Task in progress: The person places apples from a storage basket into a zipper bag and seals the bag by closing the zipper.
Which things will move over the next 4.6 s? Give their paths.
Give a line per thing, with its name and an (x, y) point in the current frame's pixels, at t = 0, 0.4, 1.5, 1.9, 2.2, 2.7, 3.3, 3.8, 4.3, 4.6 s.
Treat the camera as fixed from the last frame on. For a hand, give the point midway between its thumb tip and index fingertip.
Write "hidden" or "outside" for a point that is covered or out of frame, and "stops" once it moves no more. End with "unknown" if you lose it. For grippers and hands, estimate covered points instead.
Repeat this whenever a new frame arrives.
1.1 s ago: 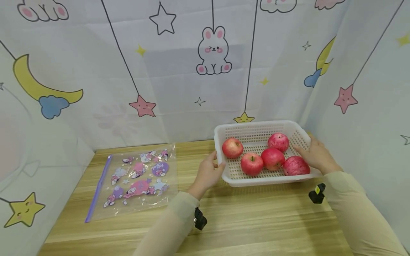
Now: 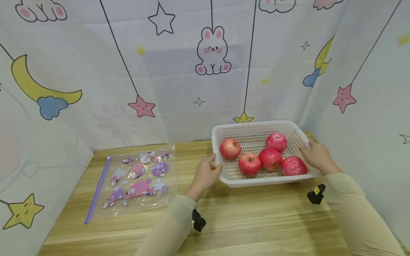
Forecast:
white plastic basket: (265, 154) (262, 155) (255, 156) (252, 157) (250, 157) (246, 158) (241, 158) (237, 158) stops
left hand: (215, 158) (212, 159) (204, 161) (201, 162) (198, 162) (194, 163) (187, 164) (184, 164) (183, 164) (174, 163)
right hand: (300, 143) (297, 143) (295, 146) (293, 147) (291, 147) (287, 147) (282, 146) stops

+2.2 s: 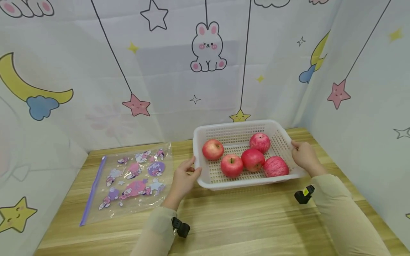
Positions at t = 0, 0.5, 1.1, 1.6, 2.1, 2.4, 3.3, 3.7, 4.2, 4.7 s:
white plastic basket: (247, 154) (243, 155) (238, 156) (234, 156) stops
left hand: (195, 161) (190, 162) (184, 163) (181, 163) (180, 163) (171, 163) (151, 171) (150, 174) stops
right hand: (288, 144) (284, 144) (278, 143) (276, 144) stops

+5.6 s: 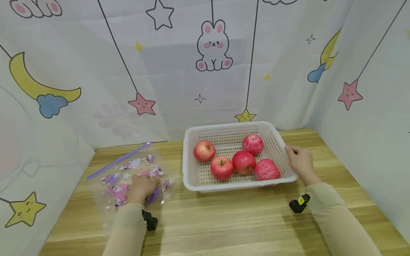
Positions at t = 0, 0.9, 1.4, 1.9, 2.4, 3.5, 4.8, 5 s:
clear printed bag with purple zipper: (132, 186) (130, 187) (130, 188) (130, 188) (131, 189) (130, 188) (124, 184) (124, 184)
left hand: (152, 176) (152, 186) (151, 188) (150, 188) (148, 182) (149, 181) (147, 186) (147, 184)

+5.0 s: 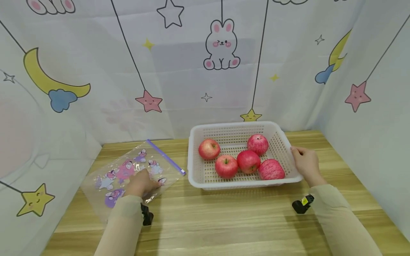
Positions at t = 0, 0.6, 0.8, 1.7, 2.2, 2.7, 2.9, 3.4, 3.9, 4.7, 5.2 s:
clear printed bag with purple zipper: (131, 179) (133, 177) (133, 176) (133, 174) (134, 173) (136, 175) (136, 176) (136, 176) (137, 181) stops
left hand: (152, 181) (157, 178) (157, 177) (160, 173) (165, 173) (169, 170) (169, 171) (170, 171) (173, 168) (174, 171) (174, 168)

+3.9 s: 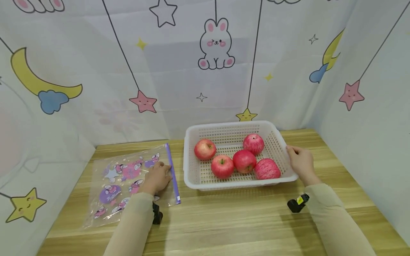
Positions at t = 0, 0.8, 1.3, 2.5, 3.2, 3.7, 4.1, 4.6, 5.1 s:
clear printed bag with purple zipper: (132, 183) (132, 186) (134, 184) (140, 179) (144, 173) stops
left hand: (169, 169) (170, 173) (169, 169) (163, 155) (161, 149) stops

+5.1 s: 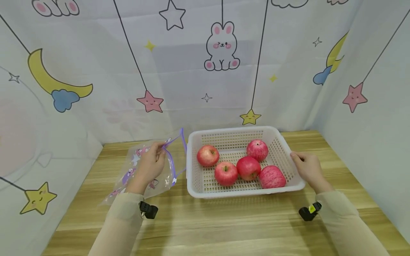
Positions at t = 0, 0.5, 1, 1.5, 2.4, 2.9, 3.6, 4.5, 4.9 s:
clear printed bag with purple zipper: (147, 170) (148, 171) (148, 168) (148, 165) (157, 165) (160, 164) stops
left hand: (164, 146) (161, 146) (157, 144) (153, 142) (167, 144) stops
right hand: (286, 152) (286, 152) (286, 153) (285, 153) (286, 153) (286, 153) (282, 153) (264, 153) (257, 156)

